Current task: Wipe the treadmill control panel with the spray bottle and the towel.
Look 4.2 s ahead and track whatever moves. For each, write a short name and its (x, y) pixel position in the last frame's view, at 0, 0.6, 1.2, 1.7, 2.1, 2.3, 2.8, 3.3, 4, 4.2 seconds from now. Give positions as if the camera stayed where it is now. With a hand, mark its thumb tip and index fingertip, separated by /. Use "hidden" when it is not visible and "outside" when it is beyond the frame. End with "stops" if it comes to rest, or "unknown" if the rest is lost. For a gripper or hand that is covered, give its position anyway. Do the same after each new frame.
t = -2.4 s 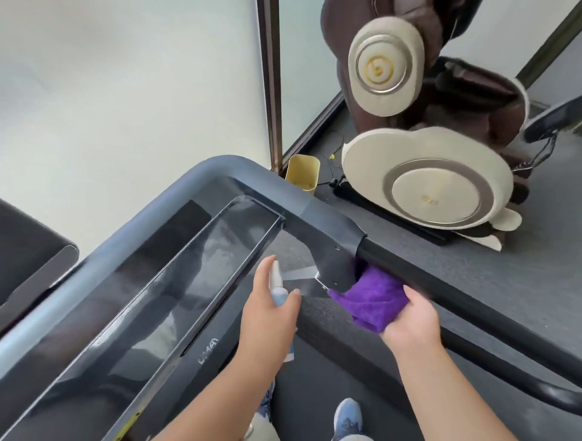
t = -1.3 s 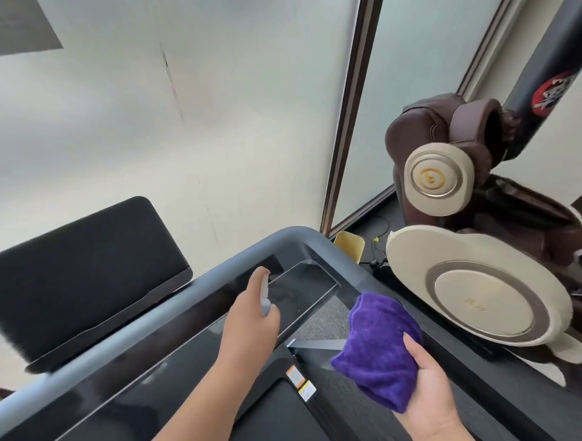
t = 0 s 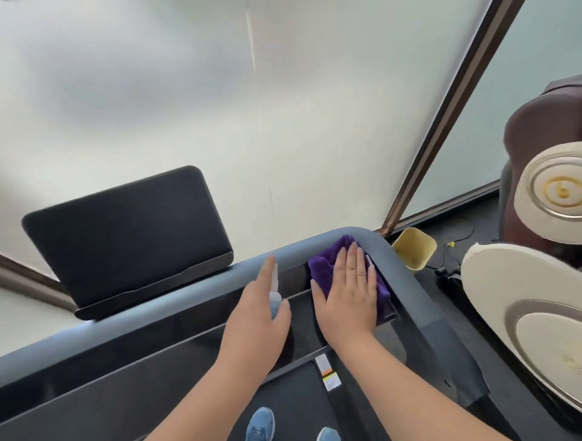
small white and blue spray bottle: (275, 302) (276, 329) (257, 338) (215, 353) (209, 342) (208, 358) (213, 361) (220, 366) (193, 358) (181, 362)
purple towel: (347, 277) (363, 282) (329, 312) (321, 275) (333, 322) (362, 293) (310, 320) (322, 278) (334, 309) (336, 309)
left hand: (285, 300)/(270, 249) (281, 321)/(268, 272) (268, 323)/(249, 290) (224, 337)/(202, 310) (210, 338)/(188, 305) (215, 340)/(187, 307) (224, 347)/(199, 311) (228, 351)/(207, 318) (194, 355)/(177, 317) (184, 357)/(162, 323)
right hand: (318, 279)/(349, 250) (341, 285)/(361, 254) (308, 338)/(315, 297) (288, 277)/(307, 242) (318, 352)/(316, 307) (340, 301)/(349, 271) (289, 351)/(286, 307) (293, 271)/(310, 241) (313, 332)/(316, 293) (316, 333)/(318, 294)

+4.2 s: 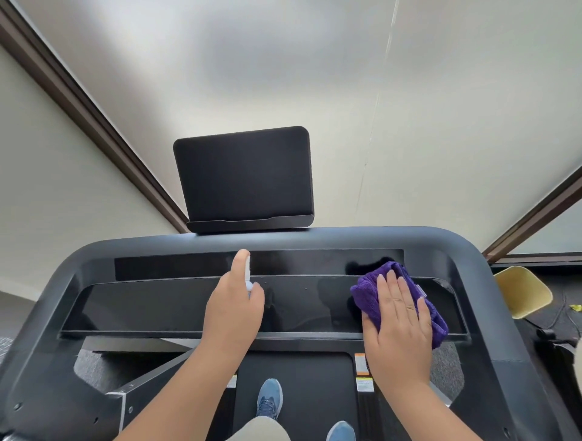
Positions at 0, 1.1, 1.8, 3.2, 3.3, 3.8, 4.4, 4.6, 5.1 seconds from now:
small white and blue spray bottle: (248, 286) (237, 306) (238, 312) (178, 311) (172, 308) (169, 307) (134, 309) stops
purple towel: (398, 303) (429, 299) (371, 319) (374, 300) (368, 295) (254, 306) (303, 266) (225, 294) (298, 306)
left hand: (252, 283)/(244, 249) (245, 303)/(245, 270) (247, 308)/(243, 272) (185, 306)/(182, 270) (181, 303)/(175, 262) (184, 301)/(176, 259) (148, 303)/(144, 266) (150, 305)/(148, 271) (148, 303)/(146, 272)
right hand: (370, 316)/(384, 281) (403, 282)/(427, 265) (342, 340)/(349, 299) (345, 285)/(368, 264) (342, 270)/(368, 253) (222, 324)/(236, 291) (279, 242)/(312, 232) (189, 305)/(205, 274) (268, 312)/(286, 283)

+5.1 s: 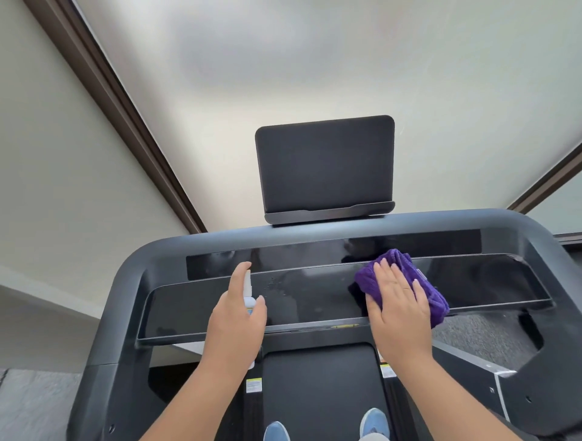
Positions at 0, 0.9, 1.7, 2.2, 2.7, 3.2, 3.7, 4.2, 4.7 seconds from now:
small white and blue spray bottle: (249, 304) (226, 322) (191, 326) (179, 333) (181, 344) (188, 333) (174, 333) (150, 340) (141, 360)
purple towel: (401, 288) (327, 262) (334, 265) (365, 302) (362, 289) (296, 307) (366, 273) (276, 309) (249, 254)
left hand: (258, 297)/(251, 265) (238, 314)/(224, 281) (215, 312)/(191, 282) (192, 324)/(176, 291) (192, 337)/(174, 310) (199, 323)/(183, 293) (182, 325)/(166, 293) (159, 330)/(139, 298) (152, 346)/(130, 317)
right hand: (372, 296)/(378, 268) (294, 257)/(304, 233) (305, 249)/(321, 230) (337, 308)/(348, 281) (344, 271)/(362, 256) (274, 328)/(268, 296) (351, 250)/(368, 240) (255, 338)/(249, 305) (215, 253)/(225, 226)

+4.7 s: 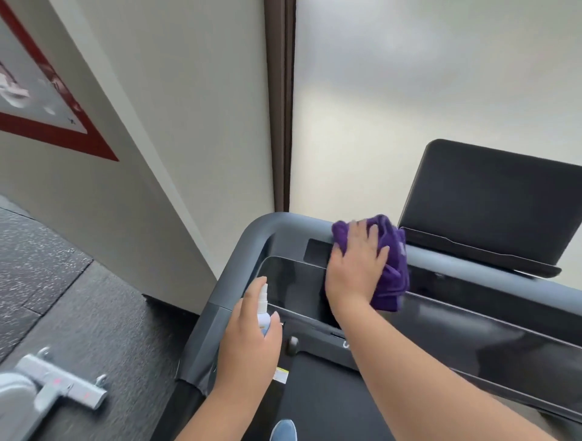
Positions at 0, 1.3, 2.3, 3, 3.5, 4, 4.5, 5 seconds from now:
small white and blue spray bottle: (264, 321) (260, 284) (256, 299) (247, 290) (241, 283) (203, 281) (207, 284) (194, 303)
purple towel: (373, 261) (434, 340) (351, 293) (313, 270) (399, 320) (303, 243) (352, 278) (288, 274)
left hand: (273, 312)/(265, 277) (267, 278)/(263, 251) (247, 233)/(265, 278) (268, 264)/(259, 310) (247, 260)/(235, 304) (204, 256)/(206, 301) (222, 256)/(206, 310) (196, 272)/(194, 330)
right hand: (340, 246)/(356, 224) (401, 350)/(392, 314) (321, 313)/(316, 283) (277, 288)/(271, 261) (367, 325)/(364, 294) (269, 250)/(267, 223) (333, 290)/(336, 262) (281, 304)/(272, 263)

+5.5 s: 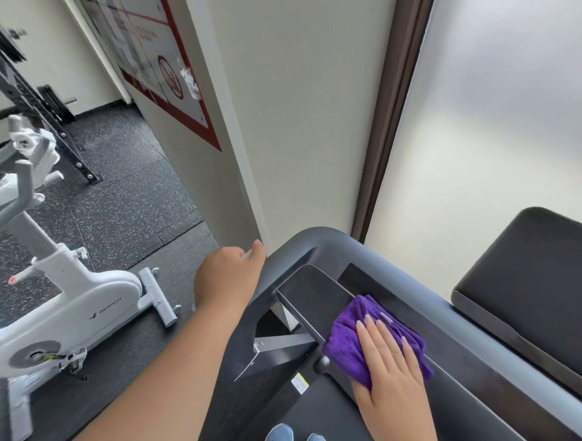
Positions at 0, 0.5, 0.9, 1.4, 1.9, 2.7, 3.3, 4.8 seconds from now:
small white and blue spray bottle: (246, 256) (231, 271) hidden hidden hidden hidden (135, 346) outside
purple towel: (375, 342) (372, 311) (274, 268) (313, 247) (307, 296) (280, 262) (248, 281) (115, 401)
left hand: (250, 240)/(239, 278) (237, 246)/(234, 291) (211, 252)/(210, 294) (197, 262)/(198, 303) (179, 282)/(185, 325) (162, 294)/(172, 338) (139, 319)/(144, 365) outside
right hand: (347, 372)/(356, 328) (344, 320)/(358, 287) (258, 295)/(255, 260) (317, 254)/(326, 224) (319, 279)/(305, 274) (276, 294)/(261, 267) (238, 305)/(229, 282) outside/(92, 403)

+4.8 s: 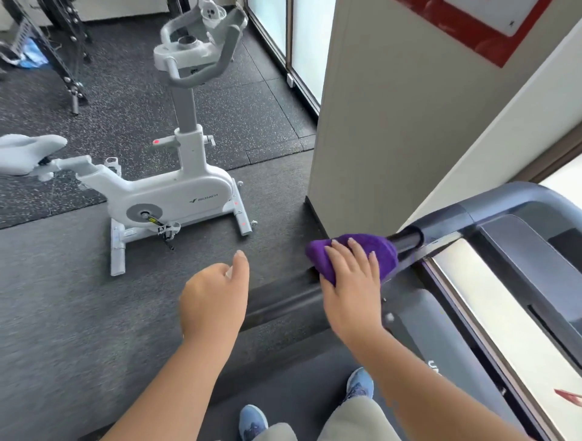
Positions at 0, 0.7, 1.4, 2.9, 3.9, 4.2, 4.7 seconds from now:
small white and blue spray bottle: (229, 273) (284, 253) (177, 303) hidden hidden hidden hidden
purple towel: (353, 256) (363, 247) (284, 281) (323, 270) (240, 311) (326, 276) (264, 298)
left hand: (233, 252)/(225, 295) (286, 230)/(284, 273) (184, 280)/(178, 322) (153, 300)/(161, 346) (135, 286)/(158, 328) (159, 280)/(173, 324) (116, 303)/(129, 348)
right hand: (324, 277)/(326, 252) (331, 266)/(349, 255) (276, 272)/(278, 277) (318, 265)/(321, 248) (265, 289)/(276, 287) (361, 252)/(364, 255) (227, 286)/(268, 295)

